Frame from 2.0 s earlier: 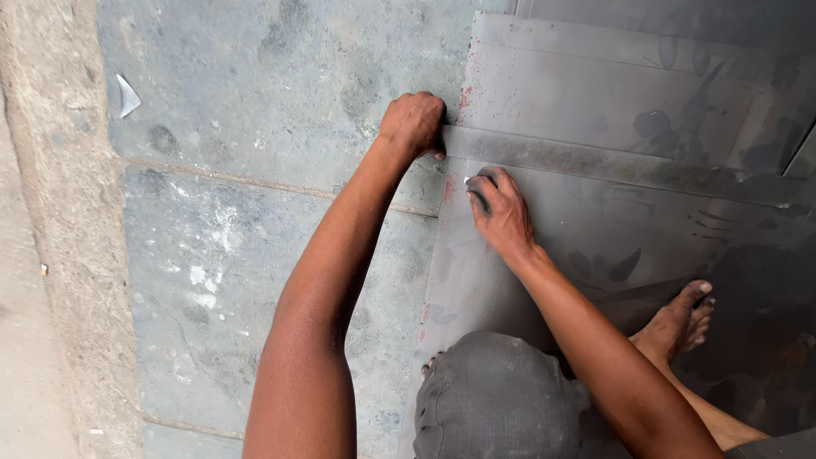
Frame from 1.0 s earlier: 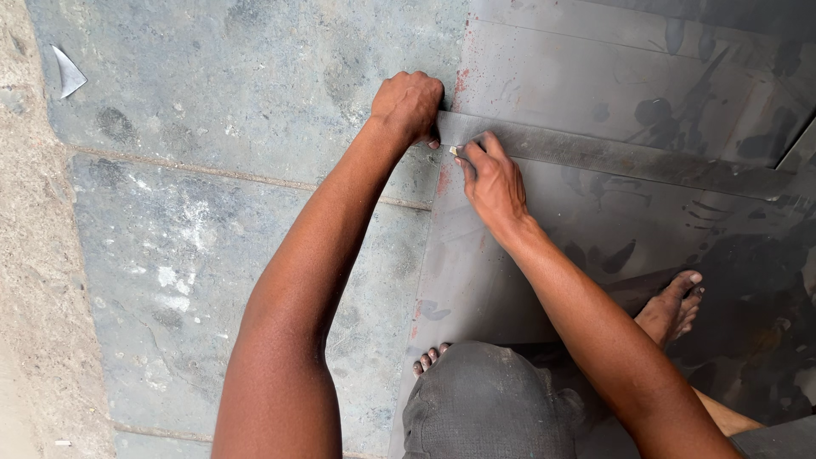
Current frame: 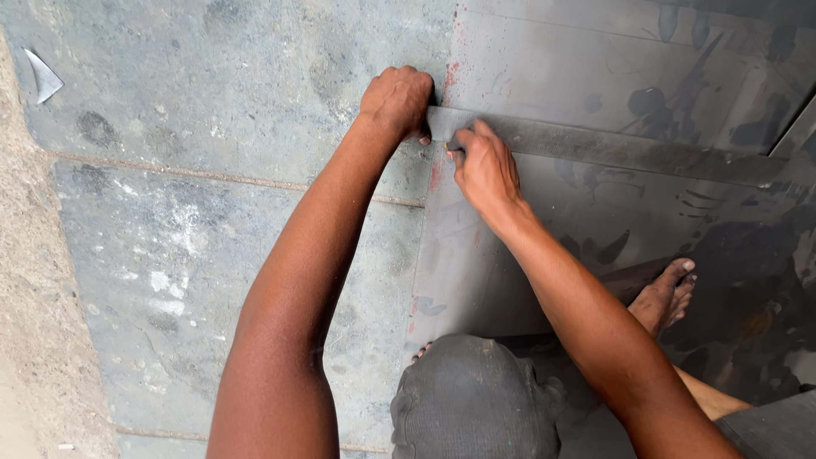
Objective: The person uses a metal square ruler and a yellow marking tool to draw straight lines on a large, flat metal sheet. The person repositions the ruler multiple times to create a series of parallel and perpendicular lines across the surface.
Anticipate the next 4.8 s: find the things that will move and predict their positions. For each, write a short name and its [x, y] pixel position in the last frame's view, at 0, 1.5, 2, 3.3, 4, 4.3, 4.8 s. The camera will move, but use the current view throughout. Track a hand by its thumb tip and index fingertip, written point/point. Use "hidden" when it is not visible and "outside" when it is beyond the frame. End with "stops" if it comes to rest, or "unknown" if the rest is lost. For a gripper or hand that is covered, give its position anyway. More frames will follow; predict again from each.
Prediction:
metal L-shaped square ruler: [598, 148] [600, 142] [600, 147] [542, 137] [614, 146] [617, 143] [578, 152]
yellow marking tool: [453, 147] [466, 145] [472, 156] [724, 164] [725, 164] [724, 161] hidden
left hand: [423, 144]/[417, 112] [421, 139]/[414, 108] [419, 144]/[412, 107] [409, 139]/[407, 102] [422, 147]/[434, 113] [427, 144]/[436, 112] [407, 140]/[421, 116]
right hand: [459, 154]/[459, 141] [474, 156]/[476, 145] [467, 161]/[471, 150] [727, 169]/[735, 163] [731, 165]/[760, 153] [729, 163]/[728, 160] [724, 173]/[753, 163]

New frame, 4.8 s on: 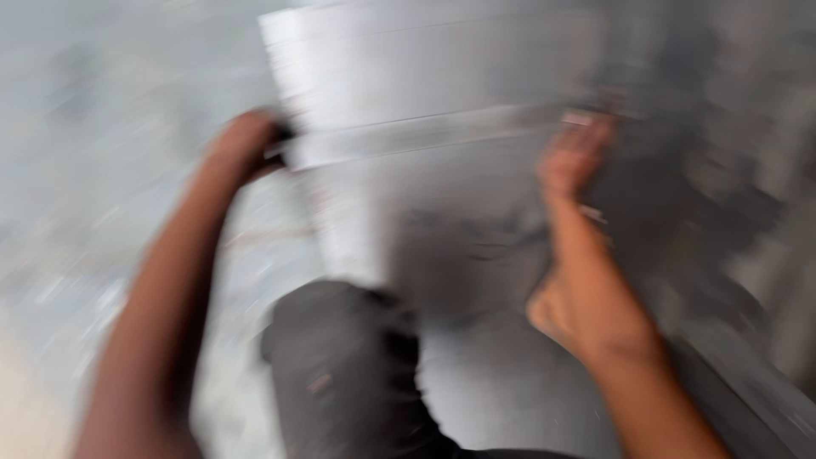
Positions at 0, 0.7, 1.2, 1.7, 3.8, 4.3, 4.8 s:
metal L-shaped square ruler: [449, 130] [445, 127] [468, 120] [475, 125] hidden [775, 113] outside
yellow marking tool: hidden hidden [575, 105] hidden outside outside outside
left hand: [280, 168]/[287, 142] [273, 162]/[281, 136] [296, 166]/[295, 139] [310, 161]/[307, 132] unknown
right hand: [575, 116]/[601, 98] [569, 121]/[604, 98] [579, 103]/[597, 87] [599, 117]/[626, 102] outside outside outside

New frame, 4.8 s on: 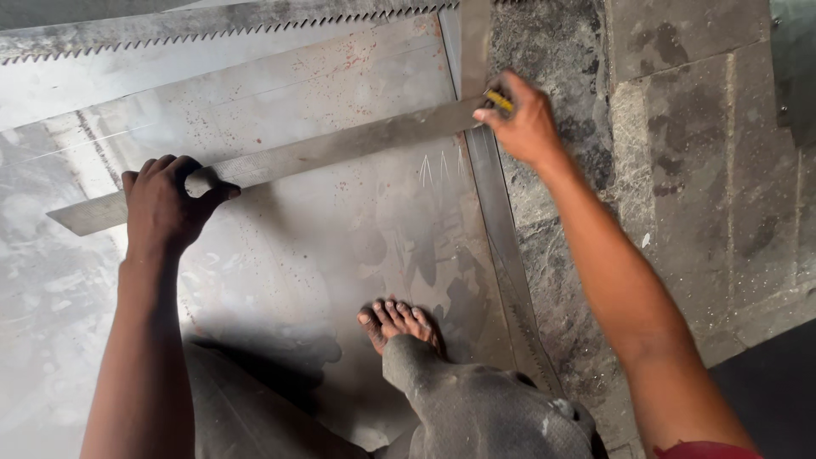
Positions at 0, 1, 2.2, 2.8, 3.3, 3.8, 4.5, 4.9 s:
yellow marking tool: [498, 99] [470, 138] [472, 139] [464, 134] [457, 200] [474, 157] [456, 143] [448, 139]
left hand: [237, 194]/[207, 187] [239, 195]/[212, 190] [241, 194]/[217, 179] [241, 193]/[219, 174] [251, 192]/[226, 177] [251, 193]/[227, 172] [248, 193]/[229, 166] [248, 194]/[230, 165]
right hand: [474, 111]/[489, 90] [462, 142]/[465, 129] [464, 144]/[467, 134] [468, 148]/[470, 142] [458, 205]/[455, 194] [468, 166]/[469, 150] [447, 149]/[449, 135] [452, 143]/[455, 140]

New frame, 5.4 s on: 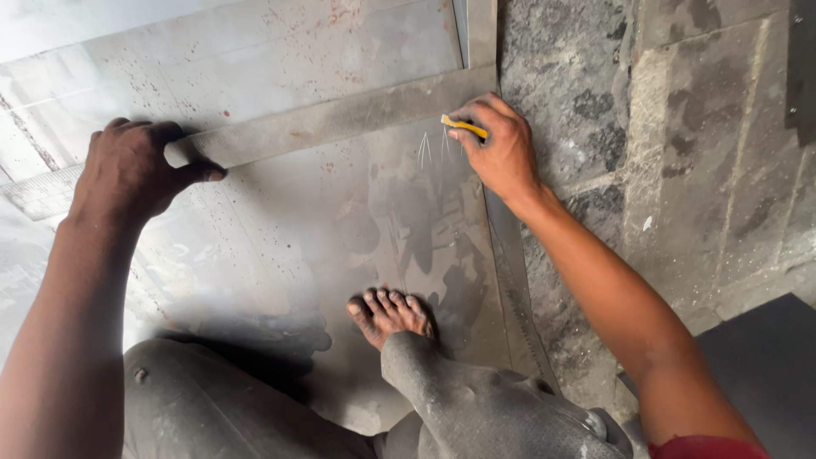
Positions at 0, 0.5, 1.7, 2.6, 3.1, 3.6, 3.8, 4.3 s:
yellow marking tool: [464, 126] hidden [442, 129] [429, 122] [441, 131] [430, 116] [430, 118] [427, 124]
right hand: [455, 131]/[461, 116] [455, 165]/[459, 157] [433, 134]/[437, 118] [436, 124]/[440, 119] [433, 138]/[441, 124] [436, 136]/[440, 131] [448, 210]/[454, 192] [430, 131]/[433, 123]

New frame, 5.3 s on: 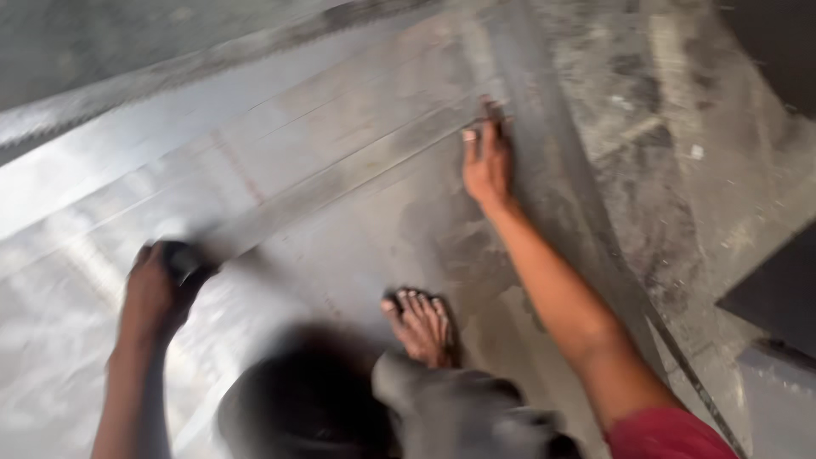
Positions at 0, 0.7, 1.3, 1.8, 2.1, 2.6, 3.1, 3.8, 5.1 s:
metal L-shaped square ruler: [334, 182] [338, 181] [345, 178] [354, 173] [343, 181] [332, 185] stops
yellow marking tool: hidden [473, 130] [364, 199] [264, 263] [261, 263] [249, 260] [251, 261] hidden hidden
right hand: [471, 133]/[488, 104] [477, 131]/[479, 125] [475, 128]/[485, 107] [279, 265]/[271, 259] [266, 268]/[255, 259] [254, 265]/[249, 258] [258, 265]/[254, 257] [303, 318]/[301, 310] [283, 288]/[283, 281]

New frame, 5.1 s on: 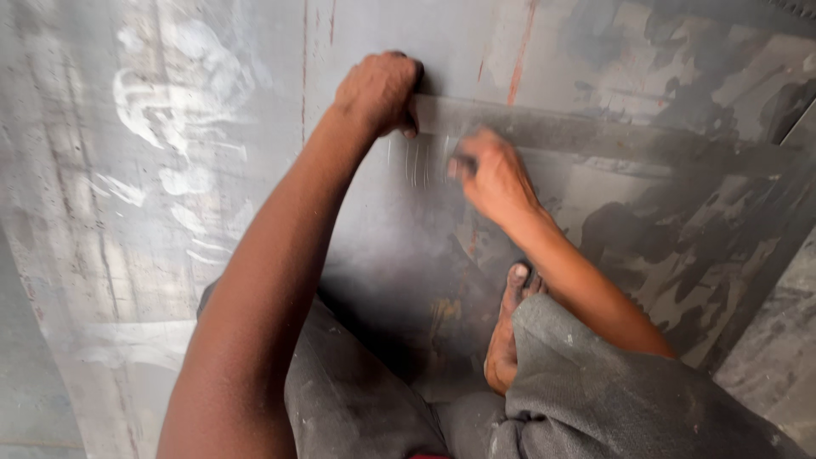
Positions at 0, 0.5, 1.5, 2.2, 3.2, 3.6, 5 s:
metal L-shaped square ruler: [602, 136] [457, 123] [446, 117] [450, 115] [448, 113] [447, 113] [454, 116]
left hand: [403, 134]/[399, 98] [277, 120]/[257, 77] [280, 110]/[261, 74] [276, 105]/[265, 72] [277, 112]/[271, 78] stops
right hand: [449, 193]/[451, 187] [503, 169]/[504, 162] [438, 153]/[443, 139] [437, 208]/[437, 208] [427, 182]/[434, 168] [435, 166]/[440, 161] [437, 180]/[435, 179]

